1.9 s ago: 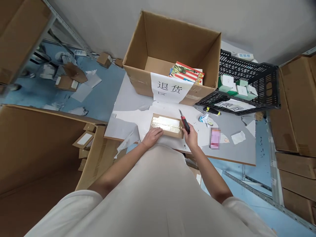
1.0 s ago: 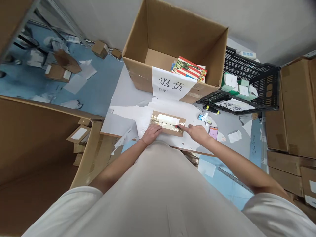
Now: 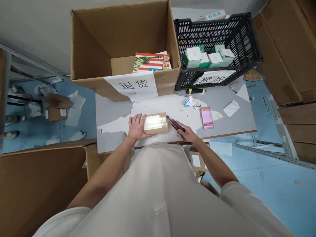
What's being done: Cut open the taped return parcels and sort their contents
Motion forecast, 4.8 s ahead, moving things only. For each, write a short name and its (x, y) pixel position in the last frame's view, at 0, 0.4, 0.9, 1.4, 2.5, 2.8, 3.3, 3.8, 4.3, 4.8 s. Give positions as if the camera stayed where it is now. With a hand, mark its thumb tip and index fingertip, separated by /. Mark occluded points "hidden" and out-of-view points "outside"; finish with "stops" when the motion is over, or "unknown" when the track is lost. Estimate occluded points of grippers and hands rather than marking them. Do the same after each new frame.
red and black utility knife: (176, 125) (178, 130) (182, 134) hidden (166, 126) (167, 127) (174, 131) (180, 120) (172, 126) (150, 143)
left hand: (153, 135)/(146, 116) (152, 134)/(147, 116) (154, 130)/(144, 114) (149, 139)/(144, 128) (144, 131)/(139, 117) (151, 135)/(142, 117) (150, 134)/(142, 116) (150, 132)/(142, 118) (150, 138)/(150, 131) (146, 139)/(150, 131)
right hand: (178, 130)/(176, 121) (182, 136)/(178, 126) (182, 137)/(185, 128) unknown

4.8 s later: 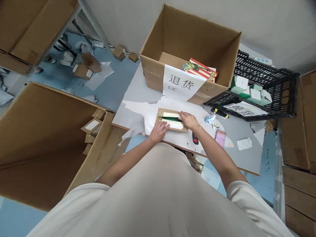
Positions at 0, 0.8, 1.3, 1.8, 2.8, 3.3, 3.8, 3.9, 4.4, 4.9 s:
small taped cardboard parcel: (172, 120) (173, 121) (173, 121) (173, 122) (171, 124) (169, 124) (169, 124) (169, 124) (175, 124) (171, 107)
green and white product box: (171, 119) (171, 119) (171, 119) (171, 119) (171, 119) (169, 120) (168, 118) (168, 119) (171, 121) (189, 115)
left hand: (165, 132)/(170, 126) (157, 129)/(161, 113) (155, 126)/(160, 113) (157, 119)/(159, 118) (159, 132)/(158, 115) (159, 133)/(158, 115) (158, 131)/(156, 114) (159, 132)/(157, 115) (163, 138)/(165, 126) (162, 113)/(166, 114)
right hand: (178, 119)/(177, 116) (174, 132)/(172, 124) (180, 134)/(177, 132) (180, 133)/(175, 131) (188, 133)/(187, 126) (181, 126)/(180, 120) (180, 128)/(182, 119) (179, 128)/(182, 118) (171, 129)/(174, 121) (198, 130)/(206, 118)

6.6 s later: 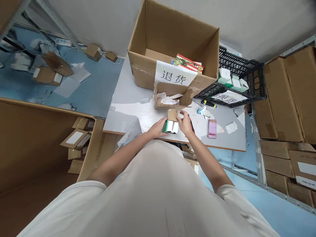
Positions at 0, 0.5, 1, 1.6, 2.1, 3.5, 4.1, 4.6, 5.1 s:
green and white product box: (171, 126) (172, 127) (173, 124) (172, 124) (171, 125) hidden hidden (168, 109) (168, 109)
cream thermos bottle: hidden hidden hidden (172, 124) (171, 125) (178, 110) stops
left hand: (169, 137)/(170, 119) (176, 134)/(175, 121) (176, 131)/(175, 121) (166, 125)/(167, 115) (171, 133)/(170, 120) (166, 128)/(174, 123) (166, 126)/(166, 117) (161, 123)/(168, 117) (155, 120)/(169, 121)
right hand: (179, 116)/(181, 110) (175, 132)/(172, 123) (179, 130)/(176, 125) (178, 129)/(175, 126) (168, 128)/(173, 125) (198, 89)/(195, 86) (201, 95)/(197, 86) (193, 95)/(195, 89) (198, 94)/(196, 90)

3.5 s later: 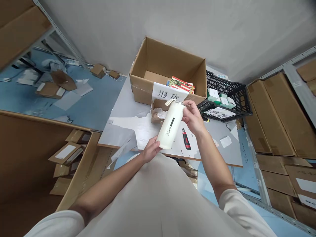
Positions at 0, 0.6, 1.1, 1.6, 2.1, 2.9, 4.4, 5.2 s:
green and white product box: hidden hidden (163, 123) (163, 123) (163, 123) (163, 136) (163, 137) (164, 138)
cream thermos bottle: (171, 124) (171, 123) (172, 125) (172, 125) (172, 128) (187, 125) (176, 140) (167, 139)
left hand: (160, 142)/(168, 137) (160, 140)/(161, 131) (156, 137)/(163, 131) (150, 134)/(164, 135) (150, 137)/(166, 139) (167, 147)/(159, 126) (165, 145)/(165, 133) (166, 146)/(165, 133)
right hand: (187, 108)/(185, 105) (189, 113)/(186, 105) (183, 113)/(185, 107) (187, 112)/(187, 108) (190, 116)/(187, 109) (199, 127)/(204, 114) (177, 151)/(180, 134) (166, 151)/(165, 137)

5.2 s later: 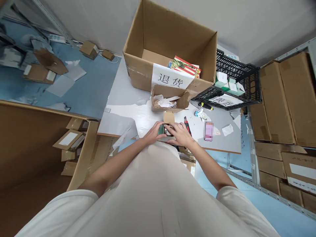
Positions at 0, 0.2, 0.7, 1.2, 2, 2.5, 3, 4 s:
green and white product box: (165, 129) (167, 130) (168, 128) (166, 128) (170, 130) (209, 121) (277, 87) (252, 94)
left hand: (167, 136)/(166, 123) (168, 138)/(166, 125) (166, 138)/(167, 129) (166, 138)/(164, 125) (162, 133)/(162, 123) (163, 113)/(162, 103) (162, 112)/(160, 107) (160, 113)/(152, 102)
right hand: (167, 141)/(166, 127) (177, 135)/(176, 127) (179, 114)/(172, 111) (171, 136)/(168, 131) (169, 137)/(168, 130) (214, 131)/(218, 124) (278, 90)/(290, 87) (211, 109)/(217, 102)

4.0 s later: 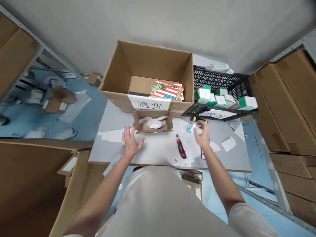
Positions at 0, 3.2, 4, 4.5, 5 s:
crumpled paper scraps: (192, 129) (192, 129) (192, 129) (195, 134) (192, 143)
left hand: (144, 138)/(135, 127) (175, 170)/(173, 161) (156, 152)/(157, 144) (188, 143)/(200, 135) (191, 141)/(193, 142)

